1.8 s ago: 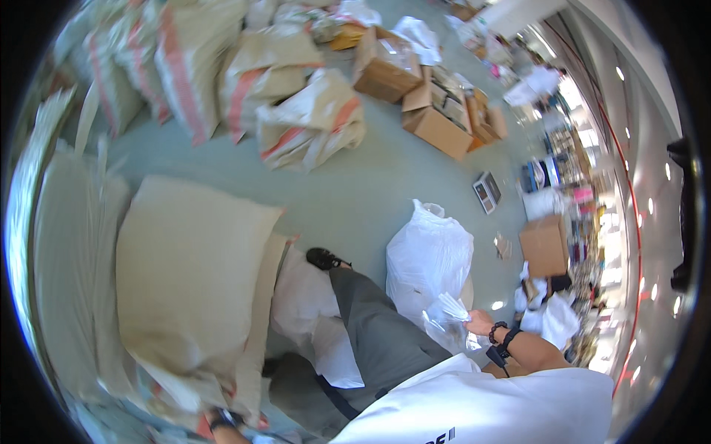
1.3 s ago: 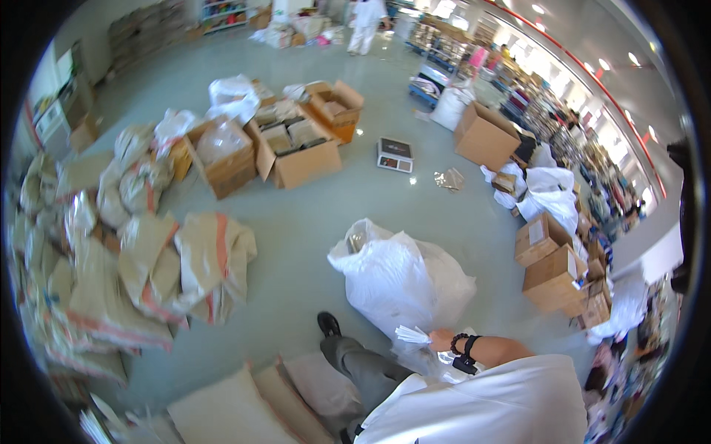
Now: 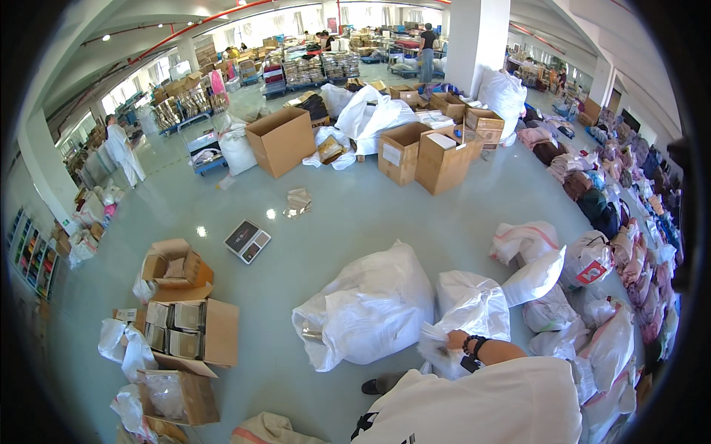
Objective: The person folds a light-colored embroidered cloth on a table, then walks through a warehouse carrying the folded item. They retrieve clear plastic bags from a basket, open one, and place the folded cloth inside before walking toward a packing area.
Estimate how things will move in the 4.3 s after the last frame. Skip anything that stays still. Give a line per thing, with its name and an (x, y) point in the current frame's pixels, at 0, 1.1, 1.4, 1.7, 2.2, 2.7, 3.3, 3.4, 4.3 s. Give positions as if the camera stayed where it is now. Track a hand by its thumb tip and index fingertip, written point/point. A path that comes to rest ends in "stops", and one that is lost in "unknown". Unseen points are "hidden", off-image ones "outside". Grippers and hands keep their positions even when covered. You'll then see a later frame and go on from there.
stack of clear plastic bags: (440, 349) (361, 283) (338, 238) (293, 201) (338, 328) (298, 383) (233, 325) (229, 319) (214, 187)
left hand: (337, 386)/(338, 388) (329, 404)/(331, 407) (328, 409)/(329, 413) (324, 431)/(326, 434) outside outside (293, 440)/(291, 441) (270, 426)/(268, 427) (205, 197)/(209, 198)
right hand: (445, 345)/(448, 342) (387, 289)/(384, 288) (366, 242)/(366, 243) (326, 202)/(326, 203) (341, 320)/(340, 313) (289, 378)/(282, 374) (245, 321)/(248, 323) (240, 311)/(244, 312) (219, 183)/(224, 186)

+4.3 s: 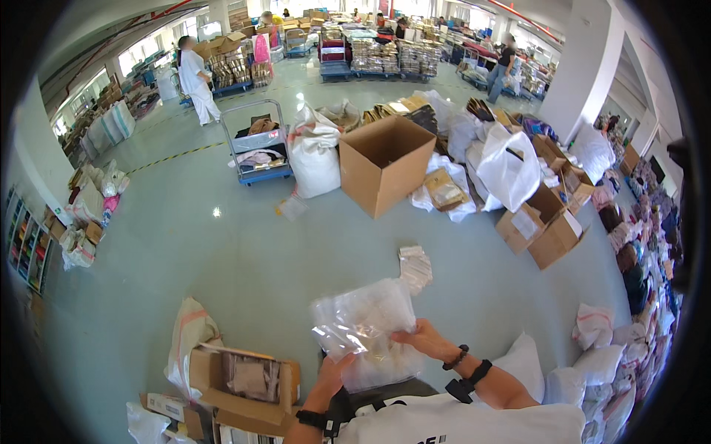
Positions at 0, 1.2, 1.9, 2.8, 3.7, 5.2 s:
stack of clear plastic bags: (367, 331) (197, 154) (191, 118) (232, 81) (293, 59) (427, 57)
left hand: (351, 353)/(353, 347) (194, 170)/(196, 173) (184, 124)/(186, 126) (226, 85)/(226, 88) (287, 63)/(288, 64) (422, 56)/(424, 59)
right hand: (393, 339)/(392, 333) (202, 140)/(202, 147) (194, 114)/(196, 117) (231, 77)/(233, 80) (294, 55)/(299, 58) (428, 55)/(431, 59)

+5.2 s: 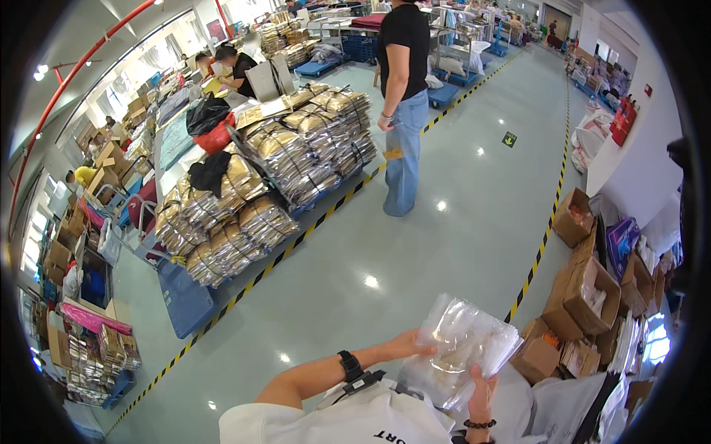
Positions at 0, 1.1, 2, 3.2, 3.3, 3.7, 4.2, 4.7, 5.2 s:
stack of clear plastic bags: (459, 352) (511, 140) (437, 261) (142, 362) (131, 355) (106, 325) (97, 277) (101, 225) (110, 188)
left hand: (435, 350)/(438, 343) (505, 145)/(502, 148) (450, 276)/(442, 281) (148, 377)/(149, 376) (136, 369)/(137, 368) (108, 337)/(109, 335) (97, 286)/(98, 287) (99, 232)/(101, 232) (107, 193)/(109, 194)
right hand: (473, 367)/(478, 356) (522, 135)/(519, 136) (429, 238)/(413, 245) (133, 345)/(138, 347) (123, 339)/(127, 341) (102, 313)/(106, 313) (95, 268)/(99, 267) (100, 218)/(103, 217) (110, 182)/(112, 183)

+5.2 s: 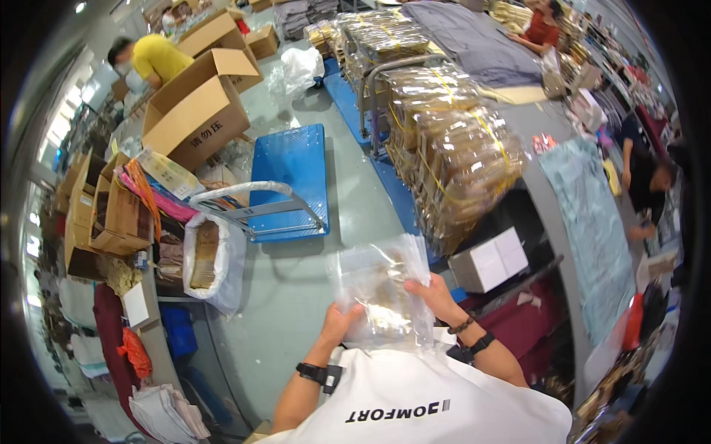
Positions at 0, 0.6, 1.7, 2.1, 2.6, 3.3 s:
stack of clear plastic bags: (382, 292) (332, 102) (267, 34) (253, 28) (264, 11) outside
left hand: (361, 306)/(361, 303) (318, 115)/(318, 117) (261, 38)/(262, 41) (249, 35)/(247, 38) (261, 16)/(262, 18) outside
right hand: (408, 284)/(405, 279) (348, 92)/(348, 93) (275, 25)/(276, 29) (257, 17)/(260, 23) (269, 3)/(271, 7) outside

